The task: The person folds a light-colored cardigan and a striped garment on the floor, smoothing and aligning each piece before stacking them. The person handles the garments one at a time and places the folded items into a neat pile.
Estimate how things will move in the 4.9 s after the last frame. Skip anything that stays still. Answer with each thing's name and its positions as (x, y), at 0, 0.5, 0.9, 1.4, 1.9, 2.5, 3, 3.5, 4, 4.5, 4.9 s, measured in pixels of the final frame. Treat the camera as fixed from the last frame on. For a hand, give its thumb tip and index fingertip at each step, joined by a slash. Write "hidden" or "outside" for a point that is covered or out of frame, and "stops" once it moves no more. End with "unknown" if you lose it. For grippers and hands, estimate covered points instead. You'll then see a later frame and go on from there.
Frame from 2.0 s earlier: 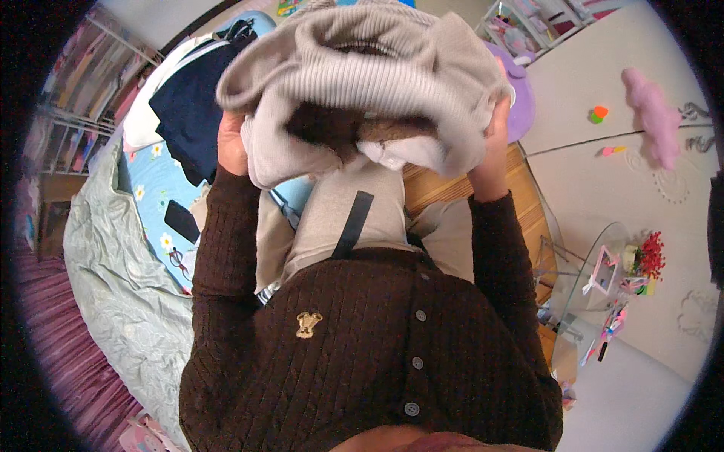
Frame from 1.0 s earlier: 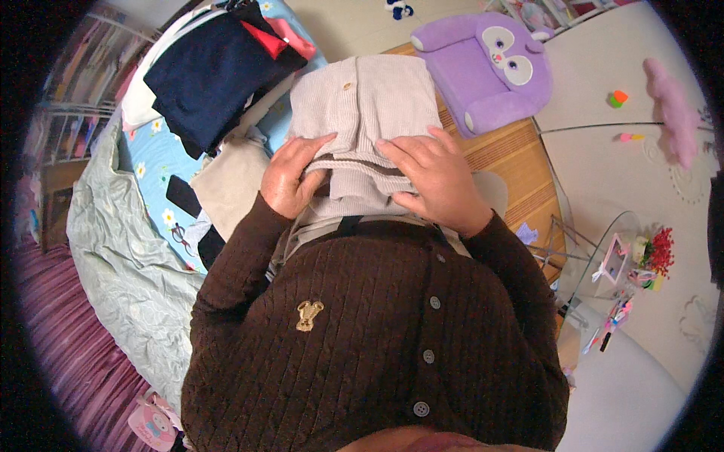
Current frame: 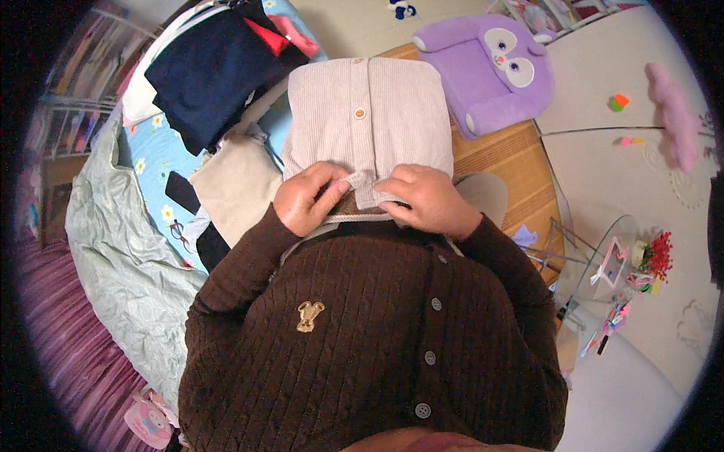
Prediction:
left hand: (345, 188)/(347, 178) (354, 212)/(358, 200) (294, 169)/(292, 155) (294, 189)/(312, 181) (303, 170)/(306, 151) (375, 168)/(383, 136) (373, 176)/(393, 163) (359, 215)/(384, 207) (380, 89)/(380, 62) (393, 116)/(405, 89) (303, 119)/(305, 121)
right hand: (386, 204)/(384, 189) (374, 217)/(369, 211) (370, 180)/(360, 168) (365, 182)/(357, 168) (361, 200)/(355, 188) (442, 188)/(443, 163) (452, 191)/(443, 187) (363, 153)/(351, 128) (368, 168)/(357, 141) (371, 179)/(359, 154) (374, 194)/(360, 179)

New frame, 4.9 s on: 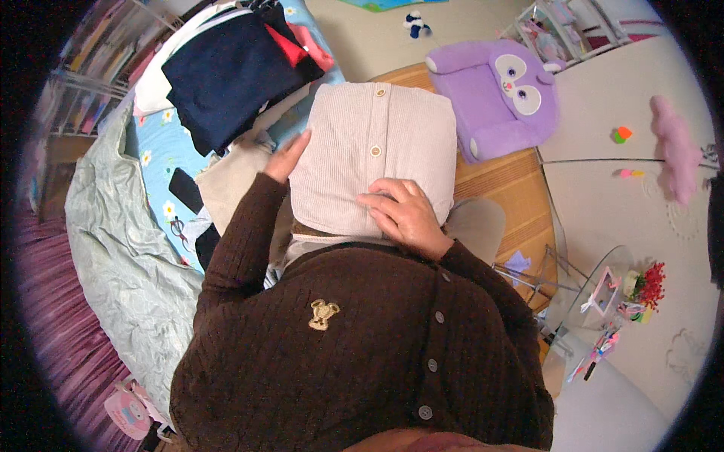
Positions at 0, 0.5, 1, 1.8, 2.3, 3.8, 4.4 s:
light beige ribbed collared cardigan: (373, 158) (387, 135) (472, 148) (410, 166) (400, 166) (386, 163) (379, 164)
left hand: (313, 132)/(314, 133) (309, 126)/(361, 133) (367, 115)/(412, 81) (399, 123)/(417, 115) (356, 115)/(356, 111) (315, 110)/(315, 108) (343, 96)/(337, 86)
right hand: (377, 214)/(364, 197) (369, 215)/(394, 157) (531, 116)/(508, 93) (488, 168)/(467, 155) (496, 180)/(467, 158) (438, 129)/(442, 101) (372, 161)/(365, 141)

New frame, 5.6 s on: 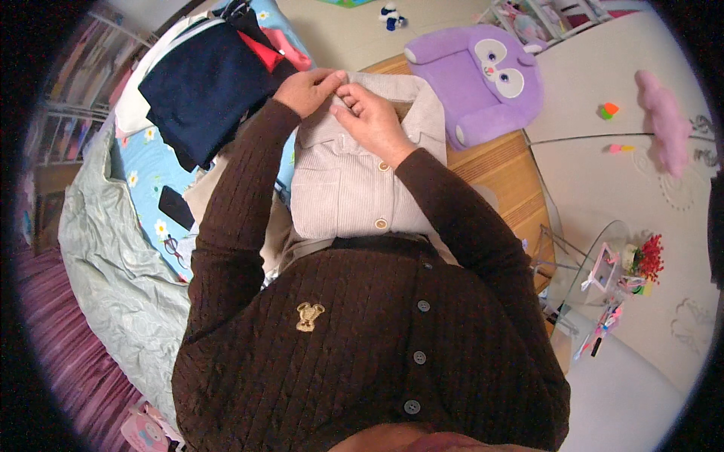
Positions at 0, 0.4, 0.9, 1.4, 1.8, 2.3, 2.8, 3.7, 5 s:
left hand: (338, 78)/(335, 77) (340, 85)/(331, 79) (343, 85)/(323, 63) (374, 153)/(362, 115) (382, 202)/(379, 156) (384, 203)/(382, 158) (384, 204)/(381, 159) (359, 150)/(365, 139) (401, 90)/(392, 86)
right hand: (341, 107)/(344, 95) (412, 86)/(417, 79) (416, 85)/(431, 69) (419, 116)/(428, 92) (408, 167)/(412, 137) (387, 156)/(379, 141) (378, 139)/(367, 130) (381, 175)/(383, 145) (383, 172)/(383, 145)

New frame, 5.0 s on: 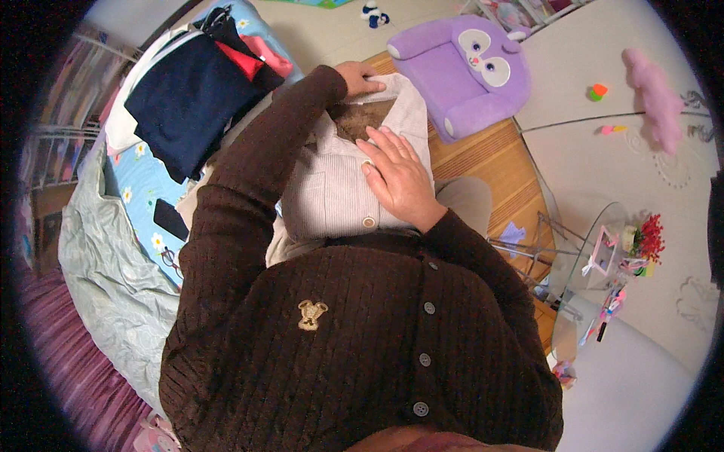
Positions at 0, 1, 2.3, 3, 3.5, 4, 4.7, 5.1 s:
light beige ribbed collared cardigan: (355, 160) (356, 161) (429, 153) (462, 66) (449, 70) stops
folded cream and light blue clothes stack: (188, 206) (188, 206) (188, 206) (188, 206) (188, 206) (188, 206) (237, 219) (230, 212)
left hand: (383, 87)/(374, 83) (297, 161)/(301, 162) (391, 121)/(398, 127) (437, 73)/(435, 81) (429, 92)/(432, 89) (238, 263)/(238, 254) (228, 232)/(222, 228) (212, 232)/(196, 210)
right hand: (368, 170)/(366, 143) (412, 145)/(401, 147) (471, 162)/(456, 156) (513, 59)/(517, 60) (463, 171)/(464, 166) (448, 162)/(447, 158) (453, 170)/(453, 164) (454, 173)/(454, 169)

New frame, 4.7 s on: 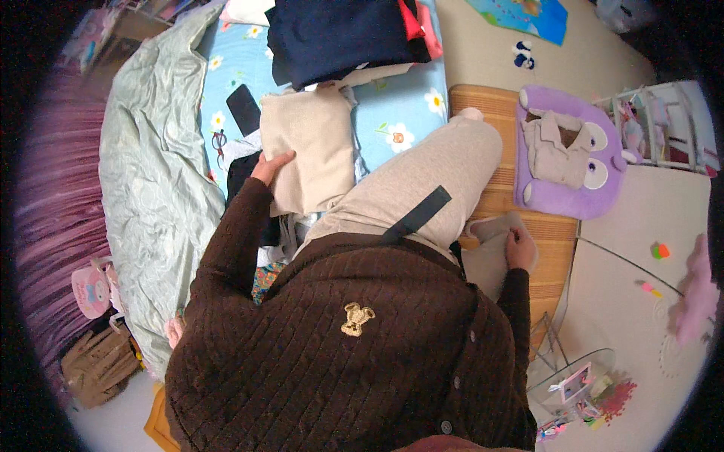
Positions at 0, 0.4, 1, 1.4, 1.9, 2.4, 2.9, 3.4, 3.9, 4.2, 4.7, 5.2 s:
folded cream and light blue clothes stack: (309, 149) (323, 143) (607, 159) (576, 145) (561, 144) stops
folded black and light gray clothes stack: (241, 172) (241, 172) (241, 172) (241, 172) (241, 172) (241, 172) (241, 172) (241, 172) (259, 200) (260, 198) (260, 196) (276, 196)
left hand: (291, 154)/(285, 147) (290, 149)/(284, 119) (645, 142)/(637, 131) (574, 160)/(565, 156) (528, 156)/(526, 153) (524, 143)/(519, 127) (553, 159)/(558, 143) (482, 159)/(489, 156) (245, 210)/(230, 201) (242, 196)/(230, 193) (244, 193)/(233, 190) (269, 199)/(252, 179)
right hand: (511, 233)/(514, 228) (511, 235)/(513, 232) (516, 244)/(519, 242) (518, 246)/(521, 243) (513, 241)/(517, 237) (515, 258)/(520, 250) (524, 255)/(528, 248) (523, 239)/(523, 238) (526, 230)/(527, 230) stops

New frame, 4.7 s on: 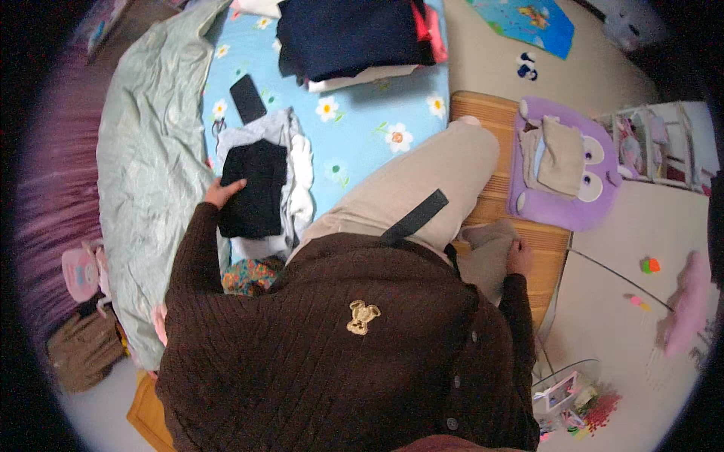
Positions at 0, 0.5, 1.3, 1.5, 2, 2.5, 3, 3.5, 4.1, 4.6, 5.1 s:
folded black and light gray clothes stack: (256, 188) (272, 190) (597, 150) (638, 189) (577, 162) stops
folded navy, red and black clothes stack: (353, 36) (353, 36) (353, 36) (353, 36) (353, 36) (353, 36) (353, 36) (364, 39) (357, 53) (360, 66) (384, 75)
left hand: (240, 183)/(229, 180) (266, 190)/(250, 169) (613, 151)/(618, 116) (674, 160)/(666, 159) (570, 177)/(561, 173) (542, 186)/(543, 186) (276, 63)/(280, 54) (283, 64)/(295, 64) (292, 51)/(306, 59) (284, 55)/(295, 61) (267, 50)/(273, 54)
right hand: (514, 239)/(513, 240) (517, 239)/(518, 238) (512, 245)/(512, 245) (511, 249)/(512, 247) (516, 261)/(519, 258) (515, 251)/(516, 249) (512, 228)/(514, 223) (447, 52)/(453, 44) (434, 22)/(433, 34) (427, 39)/(418, 44) (428, 56)/(445, 45)

